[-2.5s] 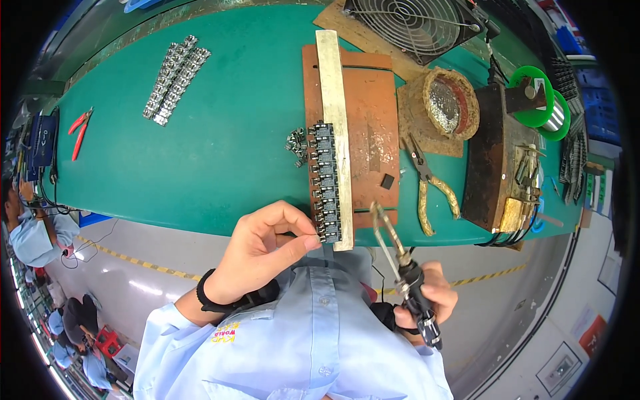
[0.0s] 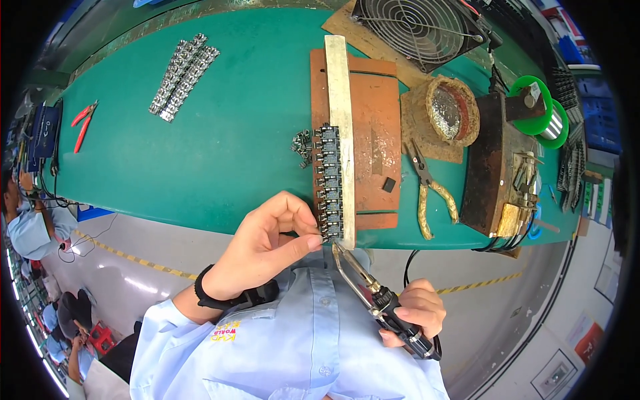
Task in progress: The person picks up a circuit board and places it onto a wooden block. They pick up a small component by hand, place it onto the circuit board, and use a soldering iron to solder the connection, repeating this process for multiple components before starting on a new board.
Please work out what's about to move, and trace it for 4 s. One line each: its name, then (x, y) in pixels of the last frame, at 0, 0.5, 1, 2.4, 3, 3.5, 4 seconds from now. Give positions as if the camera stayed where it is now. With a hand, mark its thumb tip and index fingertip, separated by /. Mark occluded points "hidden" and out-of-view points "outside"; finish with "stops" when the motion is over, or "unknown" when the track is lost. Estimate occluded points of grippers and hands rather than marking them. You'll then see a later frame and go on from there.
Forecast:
soldering iron: (385, 303) (380, 302) hidden (411, 203) (400, 226) (386, 244) (382, 240)

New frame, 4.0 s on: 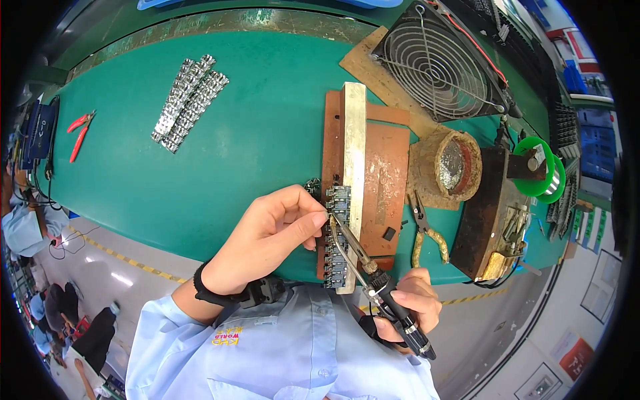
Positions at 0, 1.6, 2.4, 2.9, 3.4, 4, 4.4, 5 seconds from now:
soldering iron: (379, 284) (379, 285) (420, 273) (439, 253) (406, 259) (400, 269) (394, 260) (390, 262)
circuit board strip: (337, 237) (336, 236) (336, 237) (336, 237) (335, 236) (348, 238) (351, 233) (348, 231)
left hand: (322, 217)/(321, 223) (321, 216)/(321, 222) (322, 219)/(322, 223) (323, 216)/(322, 220) (308, 231)/(314, 230) (329, 265)/(337, 250) (325, 275)/(334, 263) (327, 286)/(331, 282)
right hand: (369, 319)/(398, 294) (371, 316)/(396, 295) (388, 314)/(423, 289) (415, 274)/(448, 257) (379, 293)/(415, 271) (360, 303)/(388, 288) (342, 287)/(378, 287) (337, 289)/(375, 292)

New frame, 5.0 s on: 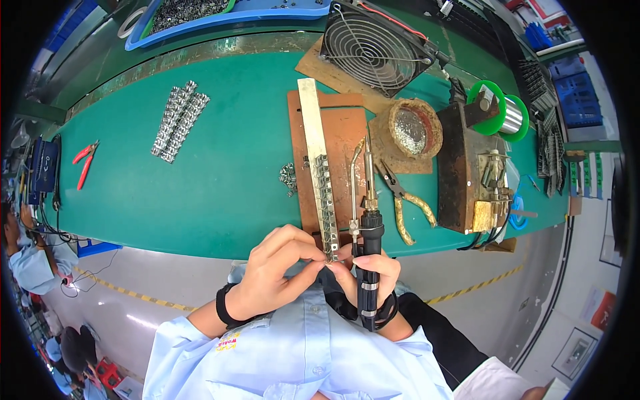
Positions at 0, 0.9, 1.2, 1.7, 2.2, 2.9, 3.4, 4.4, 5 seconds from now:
soldering iron: (371, 228) (398, 208) (397, 212) (323, 234) (418, 211) (414, 206) (409, 212) (404, 215) (402, 218)
circuit board strip: (327, 207) (325, 191) (328, 193) (282, 175) (186, 195) (140, 151) (109, 159) (104, 155) (104, 155)
circuit board strip: (177, 114) (177, 114) (177, 114) (177, 114) (177, 114) (177, 114) (177, 114) (230, 100) (237, 98)
circuit board strip: (165, 120) (165, 120) (165, 120) (165, 120) (165, 120) (165, 120) (165, 120) (212, 104) (221, 90)
circuit board strip: (185, 128) (185, 128) (185, 128) (185, 128) (185, 128) (185, 128) (185, 128) (241, 119) (249, 115)
right hand: (328, 265)/(360, 256) (335, 248)/(380, 245) (335, 249)/(371, 245) (308, 271)/(321, 265) (398, 228)/(415, 218) (396, 227)/(409, 217) (390, 233)/(401, 222) (381, 238)/(397, 232) (379, 239)/(395, 233)

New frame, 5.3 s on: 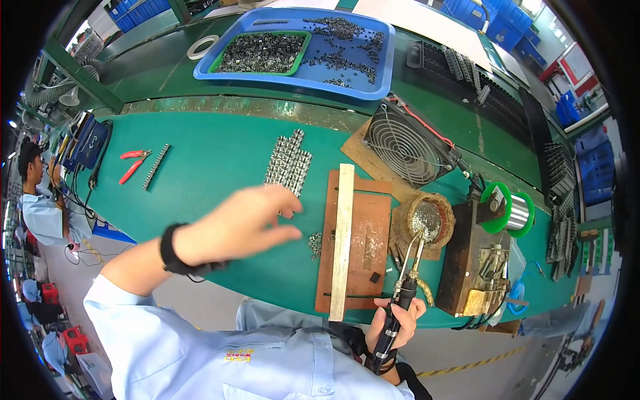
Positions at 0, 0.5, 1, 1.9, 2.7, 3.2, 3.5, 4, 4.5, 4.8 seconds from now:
circuit board strip: (288, 161) (288, 161) (288, 161) (288, 161) (288, 161) (288, 161) (289, 160) (308, 261) (333, 314) (329, 314)
left hand: (295, 227)/(294, 208) (323, 238)/(325, 225) (306, 250)/(314, 231) (296, 249)/(297, 240) (290, 255)/(290, 249) (274, 182)/(267, 172) (281, 181)/(272, 168) (263, 257)/(264, 247) (294, 303)/(299, 303) (292, 311)/(293, 286)

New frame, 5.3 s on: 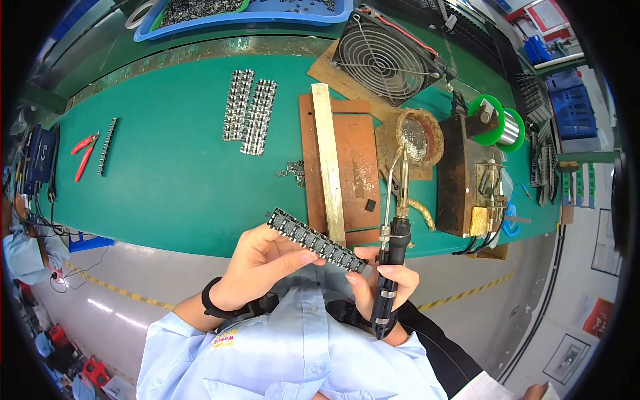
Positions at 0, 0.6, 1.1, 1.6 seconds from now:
soldering iron: (397, 238) (377, 240) (387, 222) (386, 223)
circuit board strip: (317, 242) (310, 223) (325, 216) (333, 225)
left hand: (305, 258)/(305, 245) (311, 235)/(307, 226) (324, 230)/(312, 203) (330, 241)/(318, 211)
right hand: (341, 279)/(381, 267) (325, 284)/(365, 268) (351, 253)/(378, 243) (350, 260)/(377, 248)

